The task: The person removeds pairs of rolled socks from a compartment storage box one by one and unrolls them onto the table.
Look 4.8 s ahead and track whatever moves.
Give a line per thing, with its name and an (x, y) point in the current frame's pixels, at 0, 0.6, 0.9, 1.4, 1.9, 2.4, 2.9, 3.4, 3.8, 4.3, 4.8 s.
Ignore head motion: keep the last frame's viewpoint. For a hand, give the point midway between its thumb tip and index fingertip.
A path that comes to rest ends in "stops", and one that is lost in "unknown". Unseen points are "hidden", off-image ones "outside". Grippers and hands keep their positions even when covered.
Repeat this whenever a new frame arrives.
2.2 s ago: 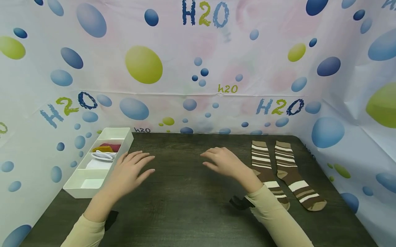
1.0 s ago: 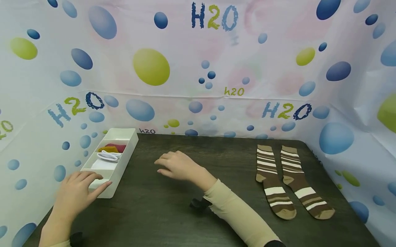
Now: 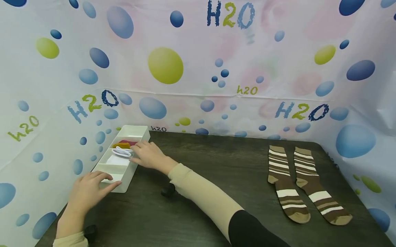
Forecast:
white sock with black stripes: (120, 156) (120, 156) (117, 156) (116, 156) (117, 157) (115, 155) (112, 151) (122, 149) (133, 150) (149, 152) (171, 154)
white sock with black stripes: (120, 156) (120, 156) (117, 156) (116, 156) (117, 157) (115, 155) (112, 151) (122, 149) (133, 150) (149, 152) (171, 154)
left hand: (114, 184) (114, 181) (114, 181) (114, 181) (114, 181) (115, 180) (115, 180) (115, 180) (115, 180) (114, 179) (120, 177)
right hand: (129, 154) (124, 156) (124, 161) (124, 162) (124, 160) (121, 157) (120, 151) (127, 148) (140, 151) (157, 153) (178, 156)

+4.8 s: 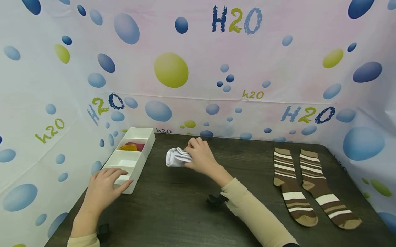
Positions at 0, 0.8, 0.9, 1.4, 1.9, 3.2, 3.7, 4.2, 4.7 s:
white sock with black stripes: (177, 157) (208, 162) (210, 163) (216, 167) (218, 168) (217, 170) (222, 168) (226, 174) (229, 179)
white sock with black stripes: (177, 157) (208, 162) (210, 163) (216, 167) (218, 168) (217, 170) (222, 168) (226, 174) (229, 179)
left hand: (128, 179) (164, 174) (169, 172) (196, 161) (211, 170) (210, 177) (215, 168) (223, 175) (228, 176)
right hand: (183, 159) (214, 163) (217, 164) (224, 168) (225, 170) (225, 176) (228, 172) (231, 169) (232, 179)

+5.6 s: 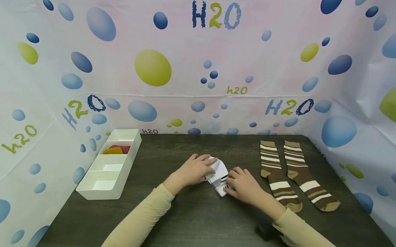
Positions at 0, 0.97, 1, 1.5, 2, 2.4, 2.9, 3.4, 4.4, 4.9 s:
white sock with black stripes: (217, 175) (219, 176) (219, 176) (217, 171) (214, 169) (214, 168) (214, 168) (215, 169) (230, 166) (224, 161)
white sock with black stripes: (217, 175) (219, 176) (219, 176) (217, 171) (214, 169) (214, 169) (214, 170) (215, 170) (231, 167) (224, 163)
left hand: (211, 176) (216, 172) (216, 171) (210, 154) (203, 145) (200, 143) (194, 158) (194, 151) (205, 155) (198, 172)
right hand: (225, 188) (218, 200) (218, 200) (218, 200) (218, 200) (219, 200) (217, 200) (218, 201) (241, 193) (247, 174)

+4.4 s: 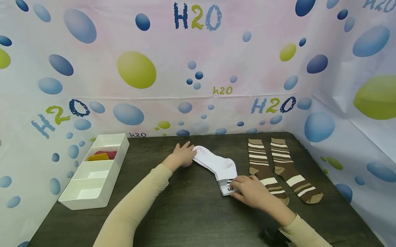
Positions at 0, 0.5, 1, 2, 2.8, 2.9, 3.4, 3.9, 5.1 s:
white sock with black stripes: (219, 165) (213, 161) (214, 164) (226, 169) (234, 169) (234, 169) (235, 167) (234, 166) (234, 163)
white sock with black stripes: (219, 167) (212, 163) (214, 165) (225, 169) (233, 169) (234, 169) (238, 175) stops
left hand: (194, 155) (187, 173) (199, 192) (227, 201) (241, 204) (241, 205) (243, 198) (241, 194) (241, 189)
right hand: (230, 192) (236, 172) (233, 156) (232, 157) (238, 156) (238, 156) (243, 143) (242, 150) (245, 146)

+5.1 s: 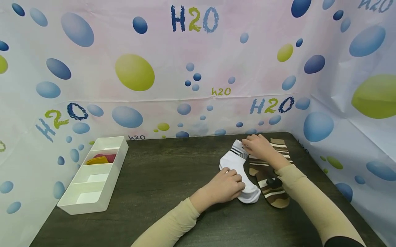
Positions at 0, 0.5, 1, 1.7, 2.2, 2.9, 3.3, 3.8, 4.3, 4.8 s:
white sock with black stripes: (233, 164) (227, 163) (212, 164) (204, 166) (204, 169) (206, 174) (208, 175) (201, 162) stops
left hand: (241, 190) (229, 189) (210, 190) (207, 193) (210, 195) (219, 213) (218, 211) (210, 201) (185, 191) (157, 184)
right hand: (244, 146) (237, 142) (222, 143) (214, 146) (213, 148) (213, 160) (216, 159) (220, 157) (222, 162) (204, 173)

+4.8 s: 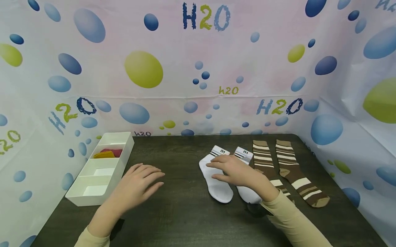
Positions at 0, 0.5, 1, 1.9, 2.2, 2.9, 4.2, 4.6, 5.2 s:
left hand: (163, 181) (122, 182) (95, 185) (97, 195) (98, 196) (100, 194) stops
right hand: (209, 172) (187, 180) (162, 185) (124, 165) (120, 157) (112, 152) (114, 155) (114, 155) (110, 147)

